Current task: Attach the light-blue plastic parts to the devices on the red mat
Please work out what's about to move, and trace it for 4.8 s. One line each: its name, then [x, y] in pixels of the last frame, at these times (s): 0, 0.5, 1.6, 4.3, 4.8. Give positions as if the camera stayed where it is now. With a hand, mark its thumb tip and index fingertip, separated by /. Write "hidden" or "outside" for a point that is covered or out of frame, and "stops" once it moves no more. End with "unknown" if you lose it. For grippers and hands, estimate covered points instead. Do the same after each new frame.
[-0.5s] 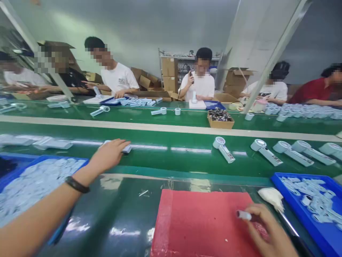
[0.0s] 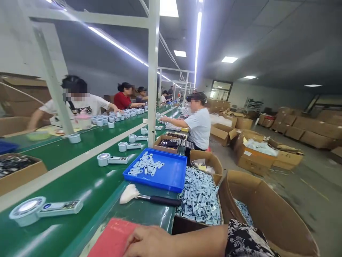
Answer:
light-blue handheld device: hidden outside outside [63, 209] [63, 209]
small light-blue plastic cover: [125, 250] [124, 252] outside hidden hidden
right hand: outside [130, 252]/[123, 254] outside outside outside

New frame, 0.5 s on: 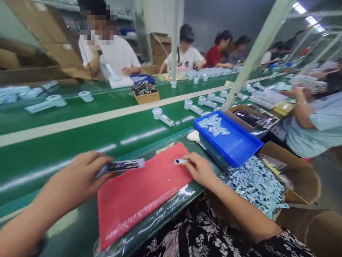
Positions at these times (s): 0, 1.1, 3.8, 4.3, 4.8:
light-blue handheld device: [120, 166] [162, 180] [163, 120] stops
light-blue handheld device: hidden hidden hidden outside [108, 172]
small light-blue plastic cover: [181, 161] [167, 177] hidden hidden hidden
small light-blue plastic cover: hidden hidden [158, 170] [154, 171] [170, 163]
left hand: [114, 168]/[115, 161] [164, 180]/[168, 175] [95, 195]/[109, 178] unknown
right hand: [184, 164]/[180, 162] [168, 180]/[164, 168] [162, 171]/[157, 168] [158, 172]/[154, 172] [173, 166]/[171, 163]

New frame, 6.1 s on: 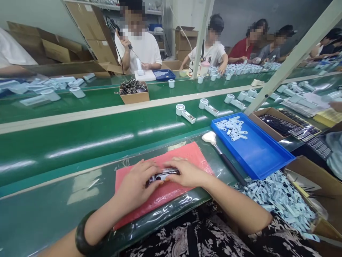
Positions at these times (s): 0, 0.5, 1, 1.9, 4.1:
light-blue handheld device: [160, 176] [165, 177] [164, 177] [166, 175] [169, 114]
right hand: [166, 178]/[161, 167] [166, 179]/[162, 169] [166, 181]/[163, 173] [181, 174]/[177, 162] [177, 162]/[175, 162]

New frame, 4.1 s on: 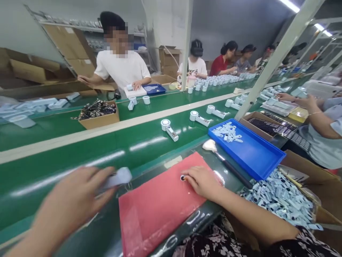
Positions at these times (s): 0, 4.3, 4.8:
right hand: [185, 177]/[182, 177] [170, 177]/[170, 174] [172, 175]/[172, 169]

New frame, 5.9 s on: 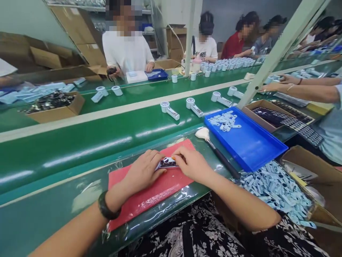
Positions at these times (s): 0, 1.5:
light-blue handheld device: [166, 163] [171, 174]
small light-blue plastic cover: [168, 160] [174, 171]
left hand: [167, 168]/[165, 160] [169, 175]/[171, 168]
right hand: [176, 157]/[175, 159] [173, 175]/[168, 166]

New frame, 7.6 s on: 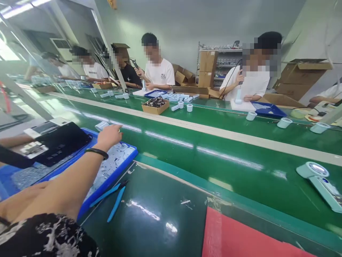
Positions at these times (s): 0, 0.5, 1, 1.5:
light-blue handheld device: [105, 126] [141, 154] [193, 194] [275, 256]

